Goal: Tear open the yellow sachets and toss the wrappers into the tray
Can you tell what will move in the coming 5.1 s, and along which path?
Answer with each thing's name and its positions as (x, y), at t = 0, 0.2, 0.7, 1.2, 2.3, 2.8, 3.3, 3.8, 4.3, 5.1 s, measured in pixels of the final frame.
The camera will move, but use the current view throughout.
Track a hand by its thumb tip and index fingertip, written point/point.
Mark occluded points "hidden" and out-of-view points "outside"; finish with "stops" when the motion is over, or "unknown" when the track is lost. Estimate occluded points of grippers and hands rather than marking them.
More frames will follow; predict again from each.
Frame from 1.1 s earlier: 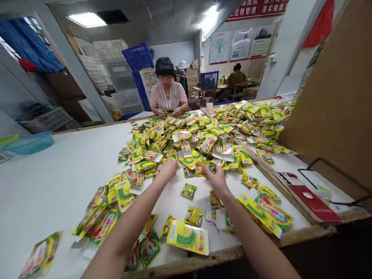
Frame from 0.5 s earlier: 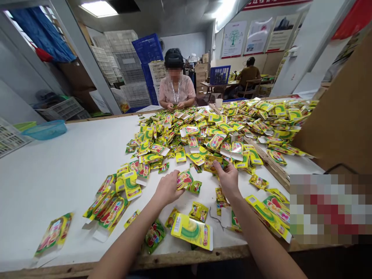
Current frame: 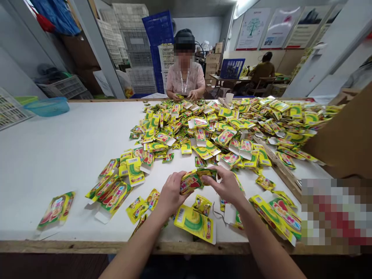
small green sachet: (198, 180) (198, 180) (198, 180) (198, 180) (198, 180) (196, 182) (201, 174) (199, 174) (198, 177) (217, 164)
small yellow sachet: (153, 199) (153, 199) (153, 199) (153, 199) (153, 199) (153, 199) (153, 199) (166, 188) (197, 181) (216, 167)
right hand: (203, 175)/(203, 171) (202, 179)/(201, 182) (198, 178)/(200, 174) (195, 178)/(190, 182) (205, 168)/(202, 169) (197, 188)/(191, 181) (201, 177)/(198, 170) (197, 174)/(197, 172) (200, 176)/(196, 174) (219, 163)/(217, 160)

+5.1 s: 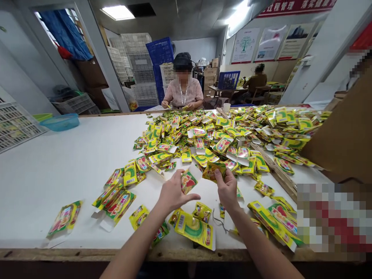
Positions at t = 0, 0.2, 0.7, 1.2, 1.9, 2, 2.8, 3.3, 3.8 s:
small green sachet: (214, 170) (208, 175) (202, 180) (199, 183) hidden hidden hidden hidden hidden
small yellow sachet: (213, 174) (205, 177) (201, 183) hidden hidden hidden hidden hidden hidden
yellow-green printed carton: (188, 181) (192, 185) (191, 190) (192, 191) (191, 191) (190, 189) (206, 180) hidden hidden
small green sachet: (200, 169) (200, 169) (200, 169) (200, 169) (200, 169) (200, 169) (200, 169) (200, 169) (199, 177)
left hand: (193, 187)/(183, 172) (195, 191)/(188, 180) (192, 197)/(188, 184) (186, 198)/(188, 184) (194, 199)/(190, 186) (194, 197)/(189, 185) (193, 191)/(179, 168) (184, 183)/(180, 171) (199, 203)/(196, 196)
right hand: (215, 169)/(214, 167) (209, 175)/(208, 172) (200, 179)/(200, 181) (196, 184)/(198, 188) (196, 182)/(197, 184) (194, 184)/(193, 186) (212, 169)/(215, 158) (217, 168)/(213, 168) (197, 182)/(195, 176)

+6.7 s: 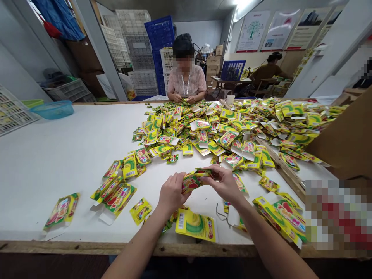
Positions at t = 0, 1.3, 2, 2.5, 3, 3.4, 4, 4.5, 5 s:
small green sachet: (173, 159) (173, 159) (173, 159) (173, 159) (173, 159) (175, 163) (181, 175) (199, 178) (196, 184)
small yellow sachet: hidden hidden hidden hidden (214, 162) (215, 162) (200, 174) (201, 180) (198, 186)
yellow-green printed carton: hidden hidden hidden hidden hidden (160, 150) (160, 150) (160, 150) (190, 163)
left hand: (189, 187)/(185, 176) (193, 190)/(185, 174) (180, 178)/(182, 174) (191, 185)/(184, 176) (182, 174)/(180, 165) (179, 167)/(177, 165) (182, 175)/(181, 169) (181, 168)/(181, 160) (180, 161)/(186, 161)
right hand: (203, 176)/(201, 171) (189, 185)/(189, 185) (191, 181)/(190, 179) (190, 184)/(187, 184) unknown

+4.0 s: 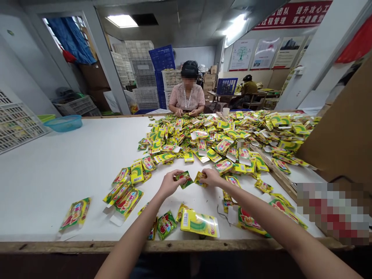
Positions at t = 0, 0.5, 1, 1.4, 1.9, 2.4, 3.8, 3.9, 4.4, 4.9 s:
small green sachet: (184, 179) (200, 180) (198, 186) (196, 194) (202, 171) (202, 178) hidden hidden hidden hidden
small yellow sachet: (201, 179) (202, 182) (199, 188) (201, 181) (204, 173) (205, 179) hidden hidden hidden hidden
yellow-green printed carton: (164, 157) (164, 157) (192, 167) (190, 180) (190, 182) (195, 185) (192, 181) (192, 181) (191, 180) (261, 121)
left hand: (185, 179)/(184, 174) (184, 173)/(183, 166) (183, 166)/(188, 166) (197, 179)/(190, 178) (196, 186)/(187, 178) (197, 193)/(191, 182) (194, 181)/(186, 177) (194, 181)/(186, 177) (192, 178)/(185, 176) (190, 179)/(184, 168)
right hand: (198, 181)/(201, 178) (197, 178)/(197, 180) (197, 186)/(194, 185) (193, 194)/(188, 189) (203, 172)/(203, 169) (198, 179)/(199, 178) (196, 181)/(192, 182) (196, 181)/(193, 181) (196, 181)/(197, 176) (256, 127)/(259, 126)

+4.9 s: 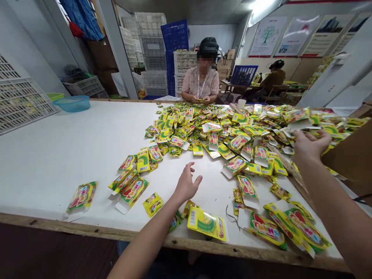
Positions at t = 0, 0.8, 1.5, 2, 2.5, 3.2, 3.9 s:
yellow-green printed carton: (198, 150) (195, 155) (200, 180) (200, 187) (200, 187) (203, 176) (201, 178)
small green sachet: hidden (175, 169) (180, 165) (201, 176) (205, 177) (237, 168) (228, 168)
small yellow sachet: hidden hidden hidden (216, 170) (210, 176) (239, 166) (229, 166)
left hand: (200, 175)/(193, 163) (177, 175)/(175, 165) (178, 168)/(178, 168) (202, 173)/(197, 168) (204, 175)/(193, 178) (206, 186)/(199, 173) (203, 185)/(198, 170)
right hand: (289, 125)/(291, 123) (193, 149)/(194, 151) (198, 173)/(200, 168) (211, 165)/(212, 168) (211, 175)/(210, 174) (234, 164)/(236, 165) (226, 170)/(226, 166)

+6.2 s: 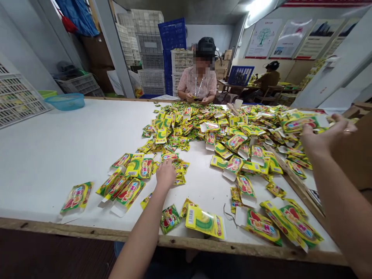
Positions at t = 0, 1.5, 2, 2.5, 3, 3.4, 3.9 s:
yellow-green printed carton: (219, 162) (221, 162) (210, 162) (202, 184) (202, 186) (201, 190) (204, 183)
small stack of yellow-green sachets: hidden (241, 163) (247, 163) (223, 177) (214, 171) hidden hidden
left hand: (174, 166)/(174, 162) (217, 167)/(216, 164) (207, 163)/(208, 160) (208, 189)/(200, 177) (208, 194)/(200, 180) (208, 197)/(201, 185) (207, 185)/(197, 177)
right hand: (294, 123)/(314, 113) (240, 161)/(236, 161) (251, 159)/(248, 159) (221, 179)/(218, 174) (211, 174)/(214, 169) (207, 191)/(204, 189) (212, 181)/(206, 183)

